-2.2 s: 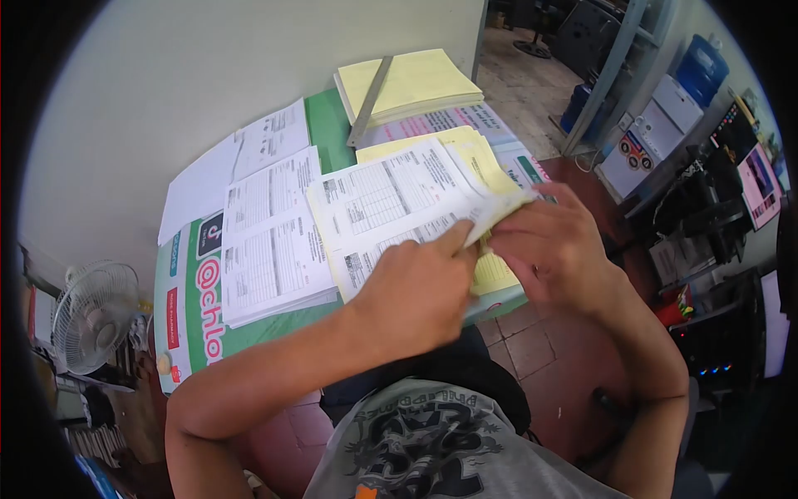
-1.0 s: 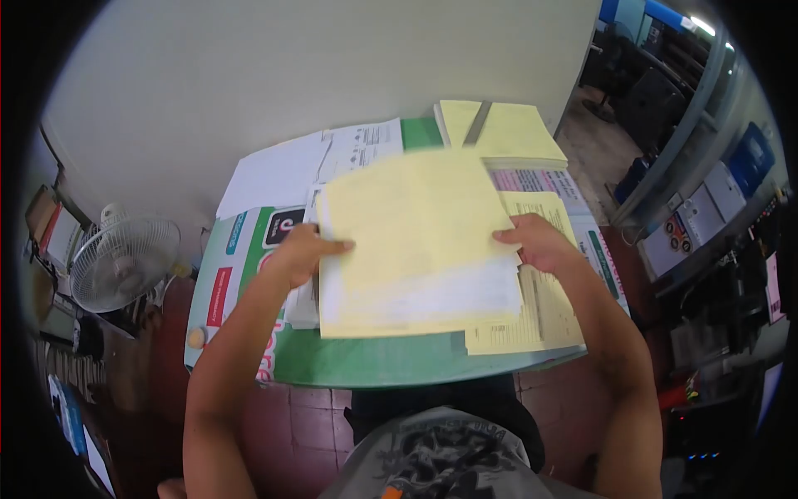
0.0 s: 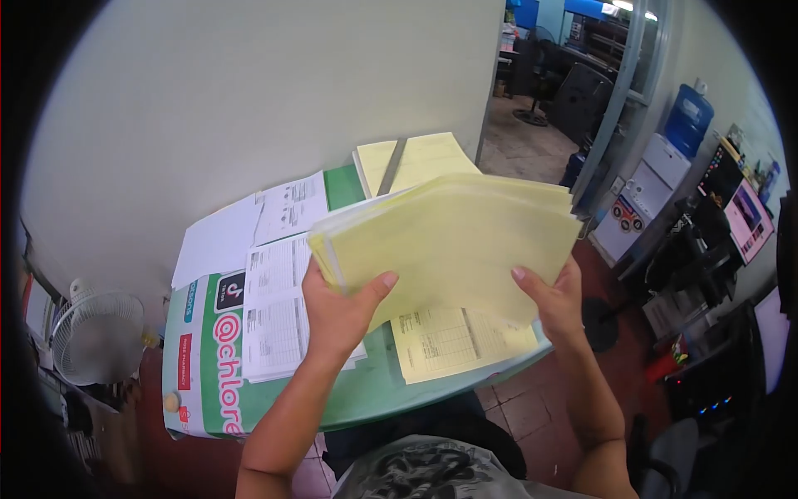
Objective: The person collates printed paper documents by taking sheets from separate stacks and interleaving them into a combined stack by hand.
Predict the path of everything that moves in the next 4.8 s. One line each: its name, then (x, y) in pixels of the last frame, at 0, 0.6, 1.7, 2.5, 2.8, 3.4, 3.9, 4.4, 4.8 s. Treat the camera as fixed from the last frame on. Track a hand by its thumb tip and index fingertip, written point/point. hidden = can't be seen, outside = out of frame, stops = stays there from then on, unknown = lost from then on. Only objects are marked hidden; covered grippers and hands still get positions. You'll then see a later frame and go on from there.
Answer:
collated bundle of yellow and white forms: (446, 249) (457, 248) (454, 208) (465, 233) (464, 247) (462, 242) (458, 237) (465, 235) (461, 239)
left hand: (385, 273)/(359, 240) (395, 279)/(374, 251) (371, 236)/(385, 224) (391, 258)/(379, 231) (387, 261)/(382, 239) (381, 263)/(376, 239) (391, 249)/(379, 222) (398, 247)/(384, 222) (385, 256)/(388, 237)
right hand: (515, 268)/(521, 243) (521, 254)/(525, 234) (557, 234)/(538, 211) (531, 256)/(535, 231) (542, 243)/(573, 194) (560, 237)/(564, 184) (552, 226)/(558, 186) (538, 233)/(536, 215) (530, 247)/(524, 227)

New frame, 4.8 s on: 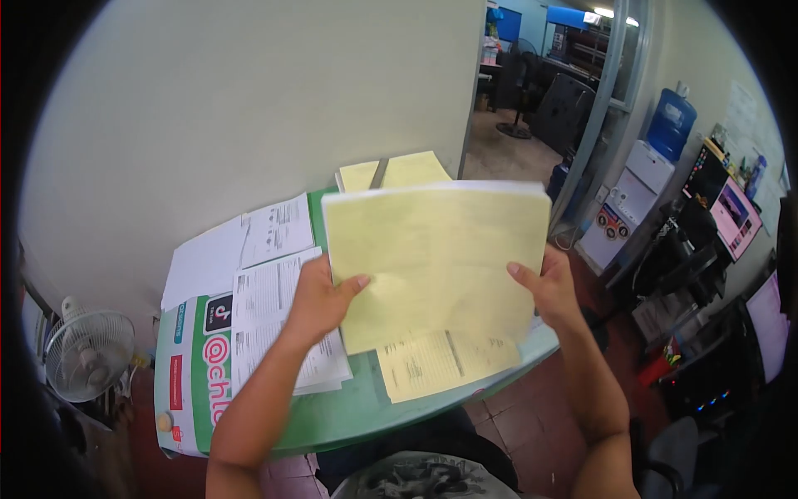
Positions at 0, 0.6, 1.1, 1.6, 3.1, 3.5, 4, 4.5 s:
collated bundle of yellow and white forms: (439, 262) (442, 333) (432, 295) (436, 313) (439, 260) (432, 254) (442, 243) (437, 283)
left hand: (366, 280)/(368, 261) (381, 298)/(385, 286) (368, 271)/(368, 262) (383, 293)/(392, 290) (378, 269)/(346, 234) (379, 267)/(352, 232) (384, 257)/(371, 236) (373, 274)/(376, 255)
right hand: (508, 266)/(502, 247) (496, 279)/(488, 276) (501, 282)/(490, 278) (492, 285)/(478, 288) (520, 252)/(546, 205) (526, 244)/(533, 195) (519, 236)/(519, 209) (504, 244)/(494, 238)

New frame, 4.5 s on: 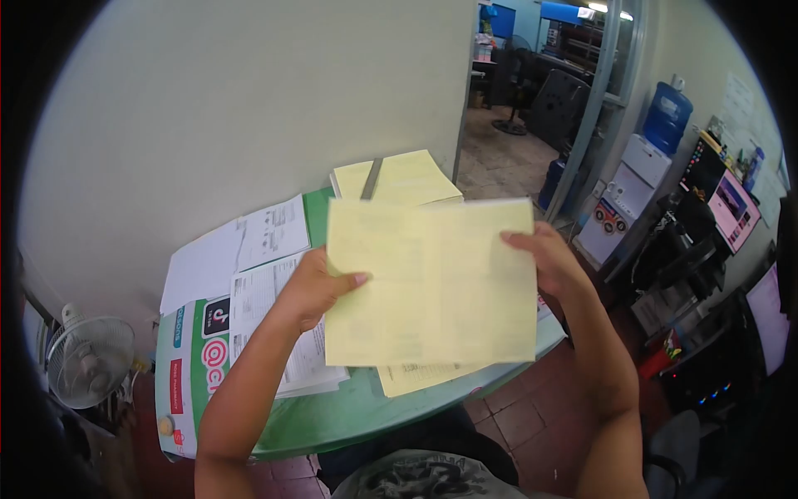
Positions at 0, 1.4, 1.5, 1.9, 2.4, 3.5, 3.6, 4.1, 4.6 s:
collated bundle of yellow and white forms: (431, 282) (414, 245) (414, 231) (422, 250) (419, 263) (415, 260) (415, 265) (418, 257) (418, 257)
left hand: (367, 274)/(369, 256) (319, 256)/(332, 245) (318, 257)/(326, 240) (353, 257)/(342, 231) (358, 285)/(344, 266) (346, 272)/(345, 261) (345, 272)/(345, 261) (350, 278)/(344, 260) (356, 286)/(353, 274)
right hand: (498, 241)/(488, 236) (519, 256)/(502, 239) (520, 263)/(508, 243) (502, 254)/(496, 234) (488, 269)/(487, 248) (491, 260)/(490, 240) (492, 262)/(492, 241) (483, 269)/(484, 251) (485, 269)/(486, 253)

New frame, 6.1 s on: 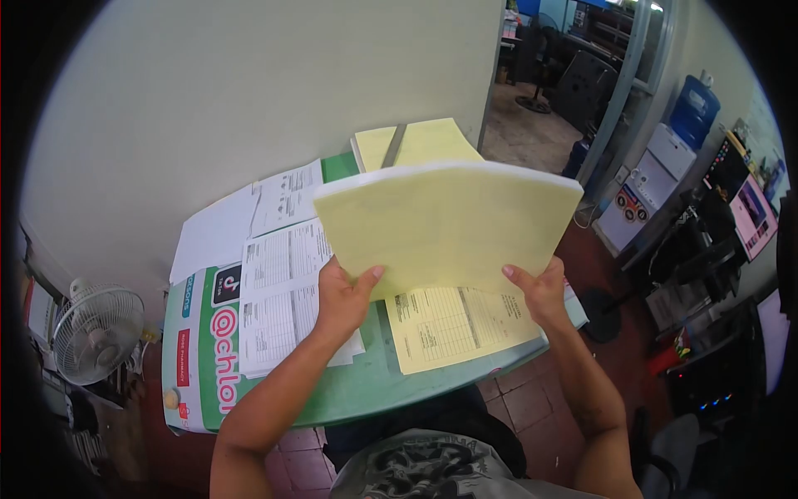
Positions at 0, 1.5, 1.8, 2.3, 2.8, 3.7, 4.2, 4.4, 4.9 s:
collated bundle of yellow and white forms: (446, 228) (419, 157) stops
left hand: (381, 267)/(376, 251) (383, 156)/(375, 160) (384, 162)/(367, 160) (385, 164)/(370, 163) (387, 159)/(362, 157) (389, 189)/(372, 169) (385, 189)/(368, 165) (386, 189)/(368, 167) (374, 161)/(362, 167)
right hand: (504, 266)/(504, 249) (466, 147)/(467, 148) (467, 149)/(471, 146) (472, 151)/(477, 146) (475, 155)/(483, 154) (477, 172)/(478, 151) (489, 172)/(486, 153) (487, 170)/(483, 154) (485, 167)/(482, 154)

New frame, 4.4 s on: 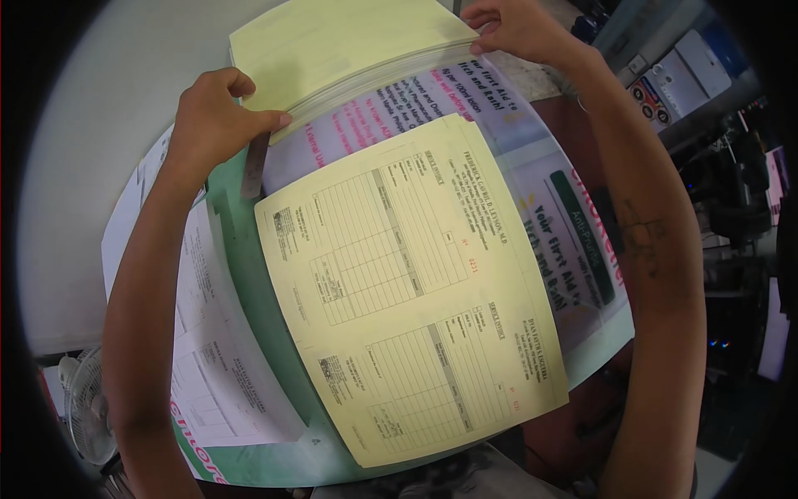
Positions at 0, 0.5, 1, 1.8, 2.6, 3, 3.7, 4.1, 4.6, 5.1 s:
collated bundle of yellow and white forms: (349, 41) (344, 42) (343, 41) (330, 42) (335, 33) stops
metal ruler: (256, 162) (256, 162) (256, 162) (258, 141) (98, 241) (126, 40) outside (334, 43) (331, 42) (324, 28)
left hand: (278, 122)/(243, 91) (240, 81)/(234, 94) (256, 114)/(231, 93) (268, 153)/(235, 153) (105, 409)/(106, 376) (114, 127)/(171, 58) (293, 129)/(277, 94) (253, 100)/(234, 75) (224, 103)/(222, 106) (221, 80)/(207, 89)
right hand: (478, 47)/(467, 20) (474, 41)/(465, 20) (473, 43)/(467, 20) (409, 51)/(400, 24) (375, 96)/(359, 58) unknown

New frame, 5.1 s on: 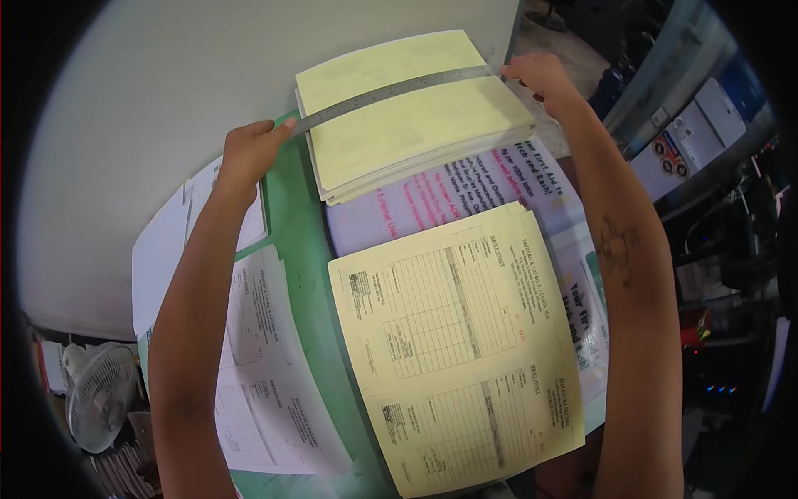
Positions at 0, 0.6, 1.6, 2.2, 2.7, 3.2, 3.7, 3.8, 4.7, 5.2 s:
left hand: (290, 124)/(270, 128) (250, 210)/(237, 183) (290, 481)/(258, 465) (285, 483)/(258, 469) (286, 478)/(260, 462) (283, 478)/(259, 464) (282, 477)/(260, 464) (283, 477)/(260, 464) (296, 486)/(266, 470) (273, 476)/(267, 469)
right hand: (499, 71)/(503, 69) (549, 162)/(548, 141) (507, 462)/(510, 437) unknown

